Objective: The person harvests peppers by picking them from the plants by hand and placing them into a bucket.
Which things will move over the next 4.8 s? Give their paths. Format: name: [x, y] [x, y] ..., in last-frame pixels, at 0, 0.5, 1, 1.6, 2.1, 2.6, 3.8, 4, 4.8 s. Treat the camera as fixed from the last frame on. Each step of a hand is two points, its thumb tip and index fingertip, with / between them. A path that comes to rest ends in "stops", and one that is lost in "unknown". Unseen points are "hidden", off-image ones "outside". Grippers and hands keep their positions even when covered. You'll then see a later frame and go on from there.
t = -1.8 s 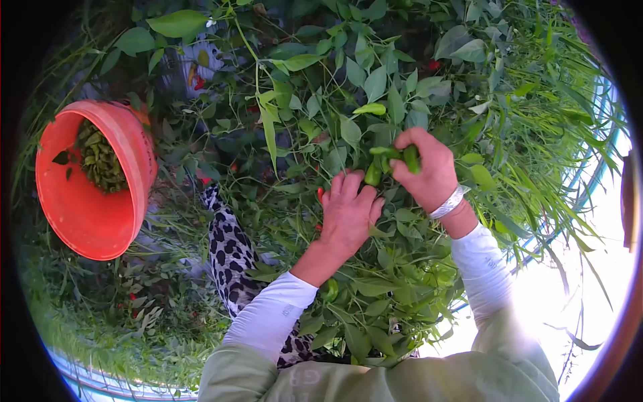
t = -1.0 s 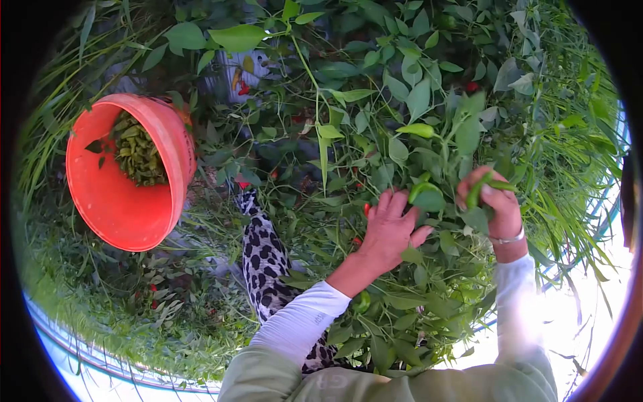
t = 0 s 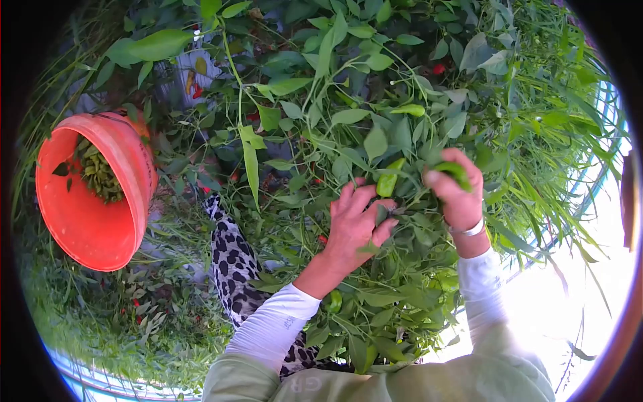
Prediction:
bunch of green peppers: [453, 173] [466, 238] hidden hidden hidden hidden hidden hidden hidden
left hand: [389, 225]/[390, 206] [390, 224]/[383, 203] [380, 232]/[386, 208] [386, 237]/[394, 219] [381, 233]/[382, 220] [375, 235]/[378, 212] [292, 172]/[295, 164] [309, 182]/[304, 177] [276, 174]/[283, 166]
right hand: [425, 178]/[429, 167] [495, 246]/[454, 217] [371, 200]/[361, 184] [417, 221]/[419, 217] [438, 174]/[439, 175] [231, 49]/[240, 51] [284, 132]/[264, 134] [224, 140]/[201, 134] [211, 124]/[203, 123]

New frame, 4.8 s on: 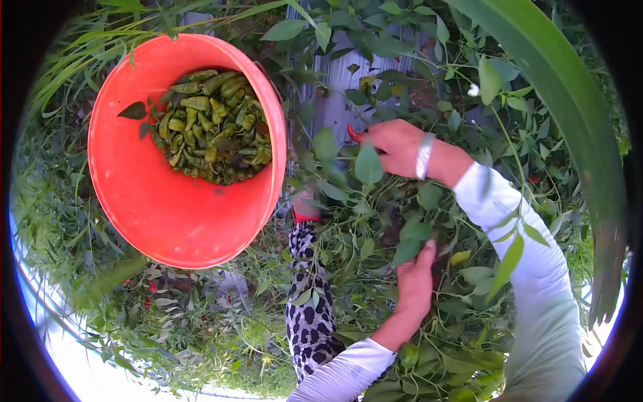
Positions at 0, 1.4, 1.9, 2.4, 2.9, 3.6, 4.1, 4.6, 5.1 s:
bunch of green peppers: hidden hidden [519, 132] hidden hidden [469, 144] [540, 177] hidden hidden
left hand: [429, 245]/[428, 237] [447, 238]/[448, 226] [449, 242]/[411, 216] [453, 282]/[458, 258] [451, 280]/[465, 253] [457, 280]/[468, 252] [464, 282]/[468, 256] [464, 279]/[470, 254] [462, 241]/[460, 215]
right hand: [382, 165]/[369, 157] [450, 313]/[450, 303] [502, 136]/[499, 130] [492, 196]/[489, 181] [472, 126]/[471, 119] [467, 151]/[462, 141] [537, 202]/[519, 188] [466, 60]/[469, 68] [443, 84]/[438, 81]

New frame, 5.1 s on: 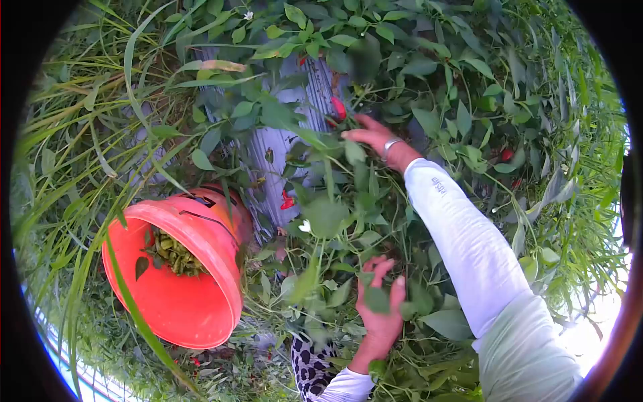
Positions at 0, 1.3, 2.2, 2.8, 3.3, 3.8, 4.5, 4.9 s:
bunch of green peppers: hidden hidden hidden hidden [496, 304] [499, 300] [511, 302] [499, 326]
left hand: [400, 281]/[389, 261] [402, 214]/[402, 179] [377, 285]/[374, 265] [447, 335]/[483, 298] [445, 323]/[461, 295] [445, 319]/[467, 289] [437, 321]/[446, 294] [443, 311]/[430, 294]
right hand: [343, 133]/[349, 123] [386, 208]/[378, 172] [460, 271]/[447, 259] [449, 328]/[440, 317] [499, 313]/[499, 299] [501, 317]/[493, 305] [506, 311]/[504, 300] [495, 332]/[496, 319]

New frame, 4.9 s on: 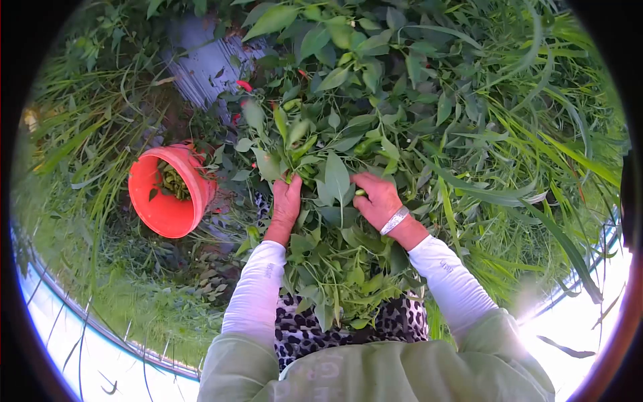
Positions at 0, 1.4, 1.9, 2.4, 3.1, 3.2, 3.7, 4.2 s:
bunch of green peppers: [360, 192] hidden [233, 163] [224, 175] [297, 49] [348, 26] hidden hidden
left hand: [298, 174]/[297, 164] [341, 176]/[342, 149] [322, 153]/[320, 132] [349, 167]/[349, 144] [348, 183]/[342, 150] [347, 185]/[341, 150] [344, 182]/[341, 148] [344, 166]/[328, 122]
right hand: [357, 198]/[349, 182] [365, 253]/[353, 224] [232, 162]/[232, 161] [224, 177]/[224, 169] [284, 56]/[290, 52] [337, 39]/[342, 32] [380, 86]/[372, 79] [375, 94]/[374, 84]

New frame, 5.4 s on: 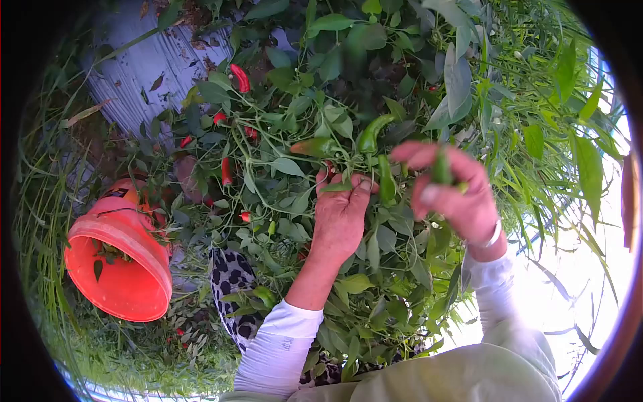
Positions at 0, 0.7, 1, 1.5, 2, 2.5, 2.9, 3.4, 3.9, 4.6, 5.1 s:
bunch of green peppers: [442, 169] [376, 331] [444, 165] [416, 250] [384, 315] [365, 202] [356, 242] [332, 310] hidden hidden hidden
orange-green pepper: [314, 148] [343, 167] [356, 158] [352, 162] [337, 164] [329, 174] [329, 204] [294, 325] hidden hidden hidden
left hand: [366, 185]/[374, 191] [380, 194]/[373, 185] [379, 197]/[372, 191] [377, 199]/[371, 192] [375, 196]/[364, 187] [377, 212]/[358, 173] [381, 224]/[363, 192] [355, 211]/[346, 197] [361, 214]/[348, 192] [357, 212]/[342, 196] [390, 202]/[365, 173]
right hand: [421, 193]/[409, 167] [367, 342]/[363, 328] [438, 192]/[412, 163] [403, 104]/[375, 78] [376, 333]/[363, 315] [362, 234]/[348, 207] [350, 254]/[341, 225] [328, 341]/[313, 286] [200, 71]/[193, 42] [468, 113]/[471, 103] [382, 205]/[399, 169]

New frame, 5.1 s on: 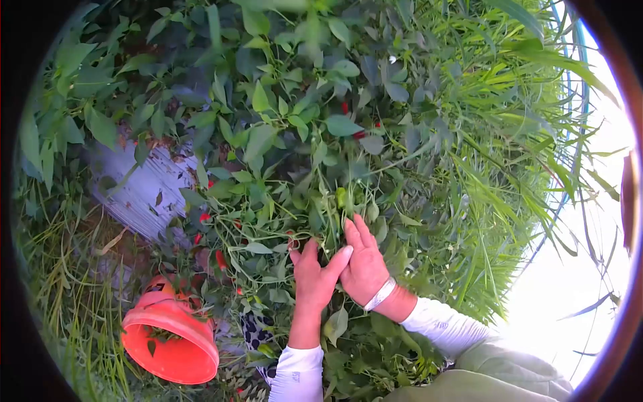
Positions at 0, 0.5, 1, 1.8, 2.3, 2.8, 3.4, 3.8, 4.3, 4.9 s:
bunch of small green peppers: hidden hidden hidden hidden [414, 201] [418, 195] [422, 189] [428, 193] [410, 211] [387, 233]
left hand: [345, 252]/[324, 232] [350, 246]/[336, 236] [354, 251]/[347, 241] [345, 252]/[332, 230] [345, 254]/[335, 229] [345, 251]/[332, 227] [342, 252]/[330, 228] [340, 249]/[333, 235] stops
right hand: [345, 255]/[350, 219] [354, 290]/[347, 254] [357, 301]/[351, 267] [395, 183]/[393, 172] [410, 209]/[405, 189] [420, 152]/[424, 136] [418, 200]/[416, 190] [417, 187]/[414, 186] [372, 199]/[364, 186] [386, 249]/[380, 233]

